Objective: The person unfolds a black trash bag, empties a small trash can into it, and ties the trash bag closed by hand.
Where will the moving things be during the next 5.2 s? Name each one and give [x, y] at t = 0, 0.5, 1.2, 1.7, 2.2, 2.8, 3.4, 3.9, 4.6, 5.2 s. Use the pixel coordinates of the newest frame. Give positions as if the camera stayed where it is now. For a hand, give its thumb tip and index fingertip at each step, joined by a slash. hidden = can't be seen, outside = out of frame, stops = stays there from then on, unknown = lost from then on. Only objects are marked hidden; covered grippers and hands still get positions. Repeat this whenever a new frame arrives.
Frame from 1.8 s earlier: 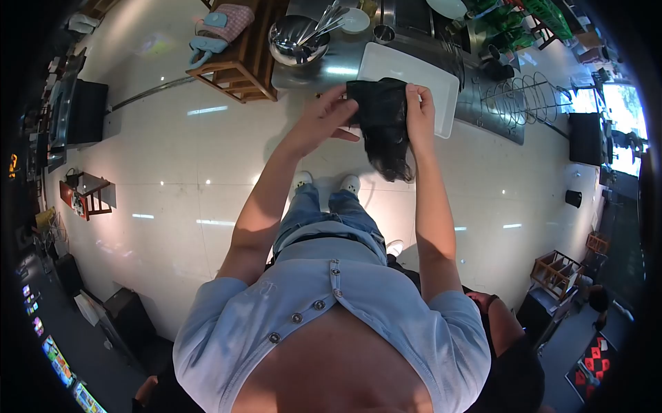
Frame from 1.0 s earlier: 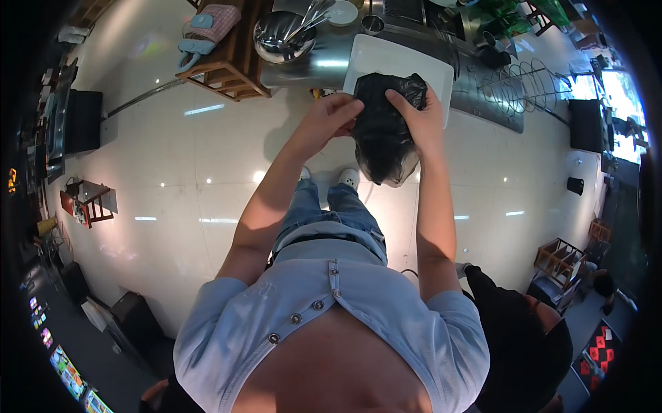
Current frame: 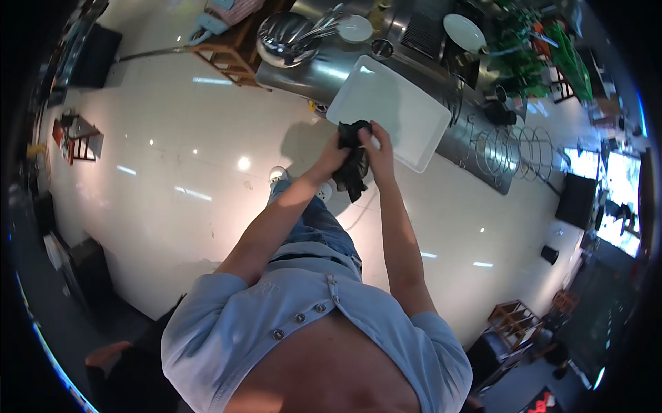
small crumpled black plastic bag: [353, 157] [301, 142] [318, 124] [328, 118] [329, 124] [316, 169] [284, 134] [297, 127] stops
orange ribbed trash can: hidden [311, 102] [311, 102] [311, 102] [314, 105] [307, 137] stops
left hand: [354, 149]/[356, 135] [290, 147]/[295, 144] [313, 133]/[309, 124] [310, 119]/[309, 117] [311, 118]/[302, 109] [292, 166]/[285, 158] [278, 140]/[276, 134] [292, 130]/[295, 125] [301, 155]/[305, 150] [384, 153]/[387, 149]
right hand: [366, 131]/[372, 124] [305, 137]/[303, 138] [319, 125]/[321, 120] [327, 121]/[329, 117] [329, 125]/[332, 122] [316, 170]/[318, 166] [307, 156]/[309, 148] [336, 170]/[339, 167] [321, 155]/[319, 151] [391, 197]/[391, 194]

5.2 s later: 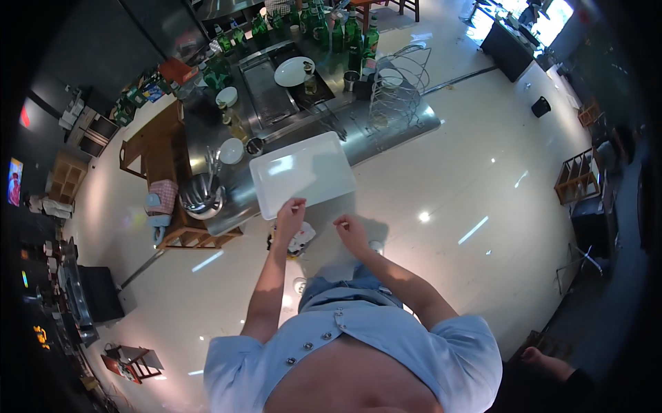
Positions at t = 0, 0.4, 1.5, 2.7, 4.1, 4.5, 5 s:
roll of black trash bags: [362, 90] [362, 90] [356, 79] [291, 189] [266, 198] [264, 191] [269, 186]
large black trash bag: hidden hidden hidden [328, 145] [293, 161] stops
left hand: [303, 206]/[304, 201] [339, 126]/[337, 120] [357, 81]/[346, 69] [268, 196]/[287, 172] [250, 175]/[249, 179] [259, 168]/[259, 166] [266, 160]/[269, 161]
right hand: [338, 225]/[337, 223] [370, 165]/[367, 163] [357, 119]/[357, 122] [356, 120]/[352, 116] [263, 173]/[265, 169] [268, 160]/[272, 160] [270, 160]/[274, 160]

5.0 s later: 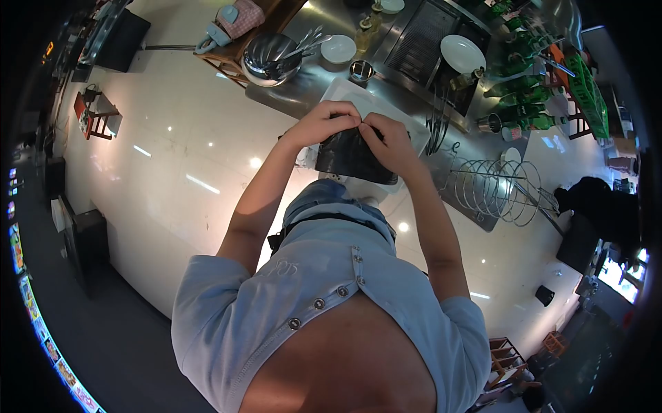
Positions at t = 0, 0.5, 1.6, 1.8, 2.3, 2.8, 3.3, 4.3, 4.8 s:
roll of black trash bags: [331, 148] [338, 151] [293, 98] [295, 94] [316, 86] stops
large black trash bag: [370, 157] [374, 159] [390, 164] [388, 158] [380, 141] [390, 112] [410, 136] [400, 140] [415, 162]
left hand: [357, 123]/[358, 126] [359, 123]/[362, 129] [277, 88]/[281, 94] [292, 93]/[278, 89] [324, 93]/[312, 76] [385, 122]/[386, 121] [390, 137]/[390, 135] [399, 137]/[400, 133] [425, 152]/[423, 138]
right hand: [359, 132]/[362, 133] [371, 121]/[369, 128] [410, 131]/[406, 136] [412, 128]/[408, 129] [394, 111]/[395, 113] [415, 101]/[417, 97] [423, 119]/[421, 117] [413, 147]/[417, 138] [433, 162]/[435, 158]

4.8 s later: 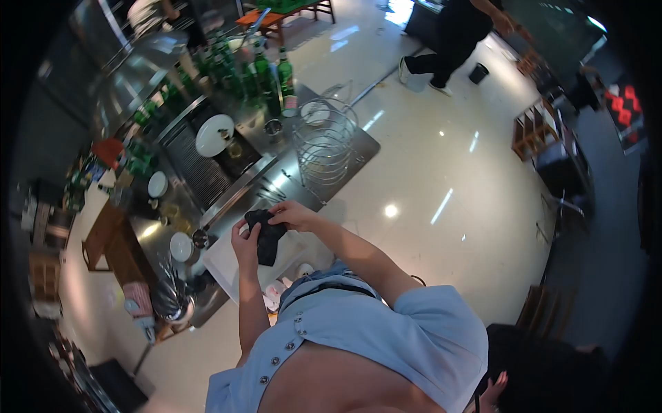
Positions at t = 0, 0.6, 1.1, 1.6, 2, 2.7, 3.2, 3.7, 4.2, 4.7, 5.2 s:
large black trash bag: [266, 234] [277, 225] [271, 228] [254, 232] [267, 225] [253, 233] [252, 242] [254, 246] [286, 286] [280, 295] [270, 339]
left hand: [259, 224]/[249, 220] [249, 212]/[258, 211] [257, 207]/[256, 214] [248, 210]/[246, 208] [236, 229]/[236, 230] [234, 234]/[233, 235] [215, 244]/[227, 237] [218, 289]/[224, 280] [269, 297]/[268, 290] [270, 342]/[271, 331] [265, 351]/[244, 354]
right hand: [268, 220]/[268, 214] [280, 208]/[284, 205] [276, 208]/[279, 206] [253, 219]/[255, 207] [276, 185]/[277, 187] [262, 198]/[265, 198] [259, 235]/[259, 221] [274, 182]/[269, 189] [286, 285]/[276, 280] [258, 245]/[258, 242] [268, 323]/[261, 313]

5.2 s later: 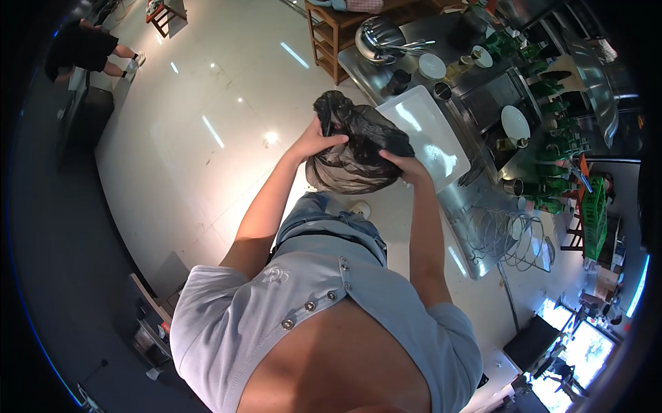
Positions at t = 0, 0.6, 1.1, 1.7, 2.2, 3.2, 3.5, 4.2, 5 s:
large black trash bag: [356, 147] [341, 141] [334, 144] [339, 143] [326, 148] [292, 106] [310, 194] [331, 198] [347, 171]
left hand: [347, 138]/[339, 109] [310, 120]/[312, 128] [329, 132]/[330, 129] [294, 116]/[302, 132] [298, 145]/[295, 142] [259, 125]/[258, 121] [264, 150]/[262, 151] [307, 178]/[312, 179] [322, 156]/[323, 155]
right hand: [379, 151]/[380, 142] [402, 126]/[390, 119] [339, 155]/[344, 141] [389, 137]/[386, 137] [362, 149]/[366, 148] [327, 130]/[331, 121] [339, 153]/[339, 151] [348, 182]/[354, 188] [377, 151]/[381, 151]

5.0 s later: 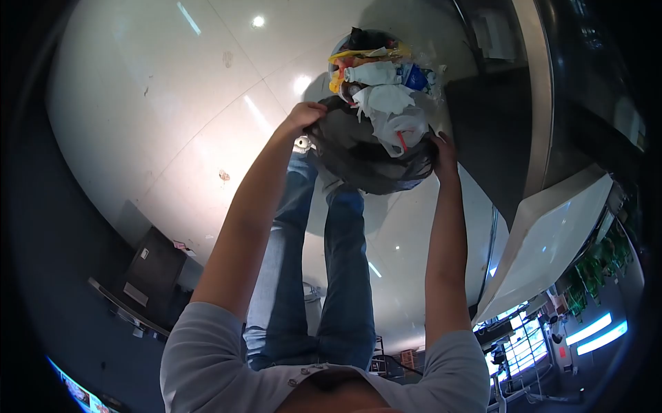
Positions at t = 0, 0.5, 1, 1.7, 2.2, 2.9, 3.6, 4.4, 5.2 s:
orange ribbed trash can: [369, 70] [369, 70] [369, 70] [369, 70] [356, 57] [328, 62] [191, 248] [397, 199] [394, 112]
large black trash bag: [367, 157] [380, 144] [385, 109] [380, 97] [362, 124] [331, 165] [317, 212] [290, 302] [288, 245]
left hand: [323, 115]/[325, 110] [317, 88]/[323, 77] [313, 68]/[318, 64] [333, 47]/[332, 54] [319, 81]/[320, 89] [273, 121]/[262, 104] [104, 156]/[117, 112] [157, 217]/[153, 182] [209, 145]/[231, 128]
right hand: [432, 135]/[435, 131] [456, 130]/[458, 127] [465, 97]/[468, 94] [412, 56]/[411, 61] [399, 79]/[401, 90] [379, 121]/[371, 109] [471, 166]/[492, 62] [428, 211]/[439, 178] [422, 168]/[426, 150]

